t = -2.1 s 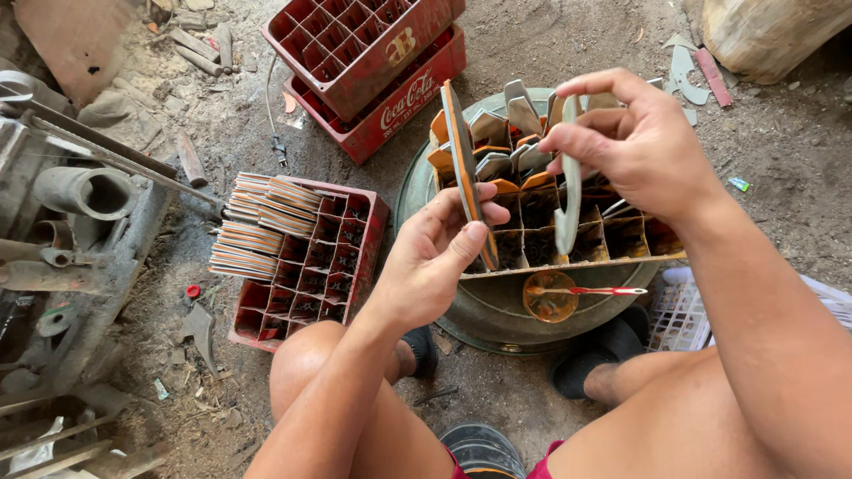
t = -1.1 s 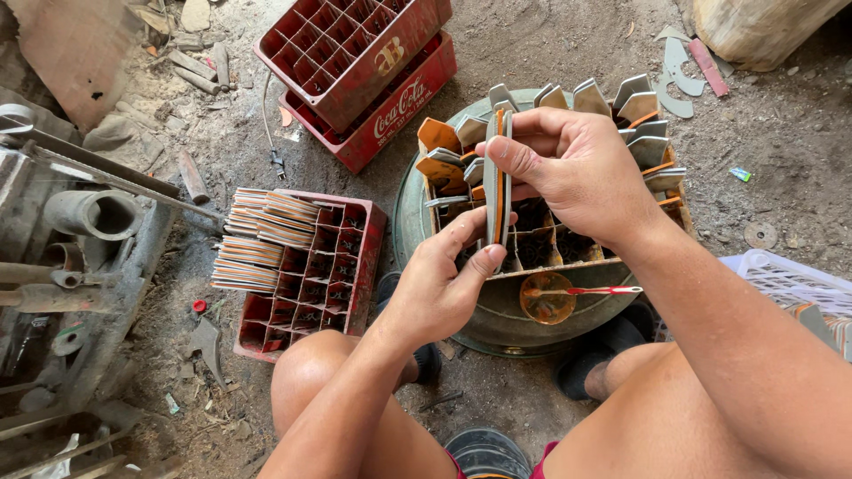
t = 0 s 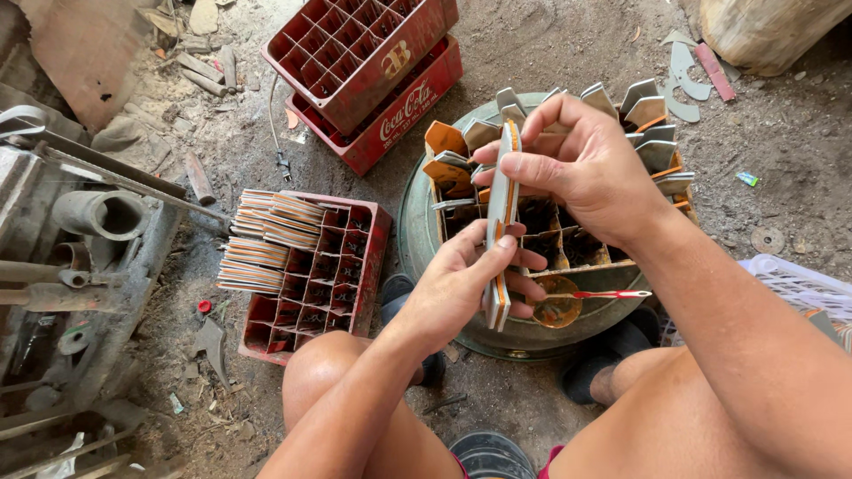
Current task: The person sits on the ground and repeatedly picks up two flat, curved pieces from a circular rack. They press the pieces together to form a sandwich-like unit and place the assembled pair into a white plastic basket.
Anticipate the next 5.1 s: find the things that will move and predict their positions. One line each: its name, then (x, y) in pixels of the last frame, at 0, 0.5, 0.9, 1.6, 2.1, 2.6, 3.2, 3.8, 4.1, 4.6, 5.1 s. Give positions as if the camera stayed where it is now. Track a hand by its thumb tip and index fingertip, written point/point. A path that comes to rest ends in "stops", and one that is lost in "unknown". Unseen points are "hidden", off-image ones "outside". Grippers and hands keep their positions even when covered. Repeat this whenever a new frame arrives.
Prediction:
layered grey and orange curved piece: (503, 220) (519, 225) (527, 227) (519, 224) (519, 223) (517, 217) (509, 224) (519, 244) (508, 200) (510, 196) (504, 199)
left hand: (507, 238)/(522, 232) (517, 247)/(545, 238) (520, 250)/(546, 243) (512, 242)/(535, 259) (518, 249)/(534, 269) (518, 249)/(534, 269) (466, 210)/(515, 252) (501, 222)/(523, 278) (464, 193)/(511, 236) (448, 186)/(507, 241) (454, 190)/(504, 238)
right hand: (515, 159)/(528, 140) (515, 234)/(500, 111) (520, 224)/(508, 126) (518, 219)/(503, 113) (520, 217)/(499, 115) (522, 194)/(509, 98) (503, 179)/(489, 150) (523, 87)/(518, 176) (541, 61)/(495, 143) (591, 52)/(501, 134) (547, 59)/(501, 142)

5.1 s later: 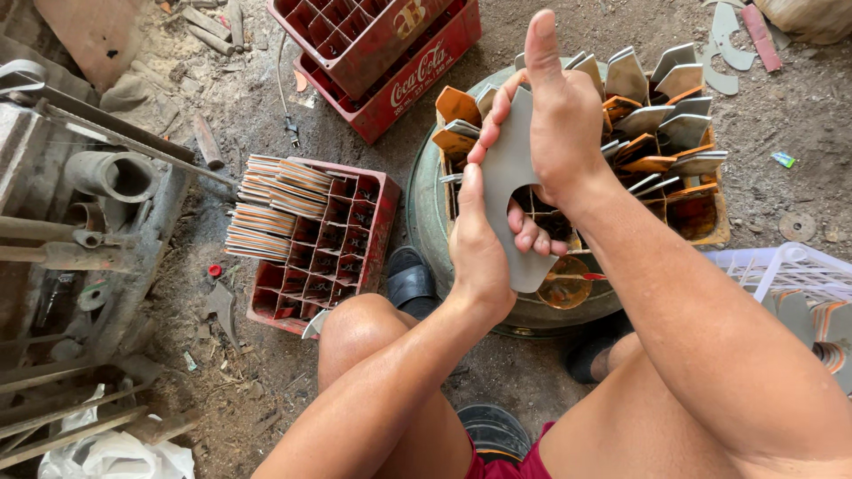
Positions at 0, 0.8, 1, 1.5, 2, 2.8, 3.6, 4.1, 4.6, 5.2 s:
layered grey and orange curved piece: (507, 180) (514, 198) (449, 144) outside outside outside outside hidden hidden hidden
yellow divided bottle crate: (586, 184) (586, 184) (586, 184) (586, 184) (586, 184) (586, 184) (586, 184) (586, 184) (554, 207) (550, 206)
left hand: (458, 169)/(509, 221) (481, 171)/(506, 228) (459, 153)/(498, 197) (496, 258)/(492, 260) (378, 267)/(365, 260) (375, 269)/(362, 261) (457, 277)/(441, 269) (456, 298)/(465, 297) (410, 282)/(436, 267) (451, 264)/(475, 247)
right hand: (558, 25)/(508, 118) (558, 25)/(508, 95) (476, 178)/(488, 151) outside (835, 398)/outside (809, 385)/(829, 375) outside (633, 181)/(613, 175) (636, 171)/(643, 159) (633, 209)/(632, 195)

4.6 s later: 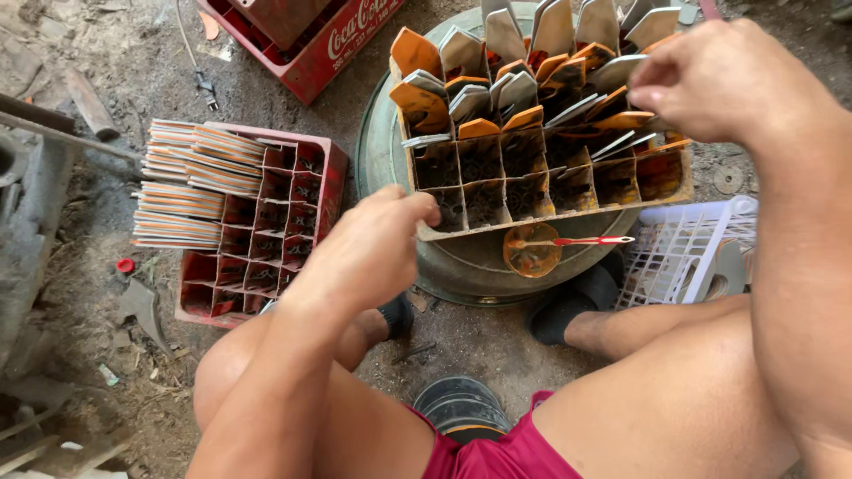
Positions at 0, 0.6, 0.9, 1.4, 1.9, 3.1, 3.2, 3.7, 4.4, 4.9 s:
orange flat curved piece: hidden hidden hidden (420, 115) (420, 115) hidden hidden (409, 125) (370, 82) (469, 165)
grey flat curved piece: hidden hidden hidden hidden hidden hidden hidden (416, 142) (374, 88) (490, 153)
left hand: (402, 240)/(430, 220) (454, 213)/(481, 191) (466, 209)/(484, 197) (449, 287)/(480, 257) (426, 277)/(415, 259) (426, 231)/(400, 189) (435, 220)/(402, 161) (448, 237)/(410, 158) (431, 222)/(398, 195) (481, 217)/(464, 188)
right hand: (638, 97)/(642, 84) (625, 144)/(621, 129) (633, 128)/(610, 121) (478, 127)/(482, 123) (427, 117)/(418, 89) (434, 156)/(412, 147) (434, 156)/(416, 147) (423, 135)/(427, 130) (394, 70)/(387, 52) (490, 36)/(472, 64)

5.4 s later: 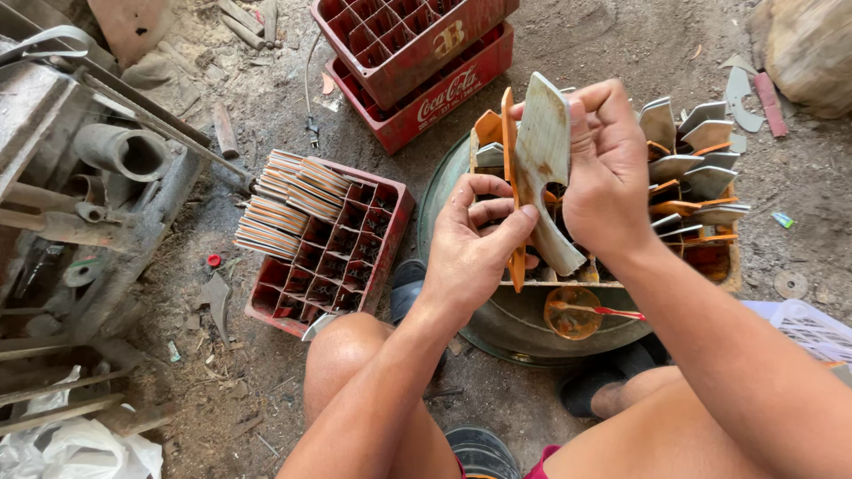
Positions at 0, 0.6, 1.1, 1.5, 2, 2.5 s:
orange flat curved piece: (513, 190) (507, 173) (519, 181) (525, 185) (538, 198) (528, 198)
grey flat curved piece: (543, 166) (536, 180) (528, 181) (533, 184) (544, 198) (535, 198)
left hand: (532, 211)/(513, 192) (505, 200)/(495, 188) (516, 197)/(511, 188) (528, 207)/(519, 190) (533, 218)/(532, 204) (528, 215)/(528, 204)
right hand: (572, 98)/(556, 114) (542, 144)/(545, 85) (531, 144)/(520, 117) (531, 135)/(525, 109) (535, 198)/(536, 92) (527, 200)/(529, 86)

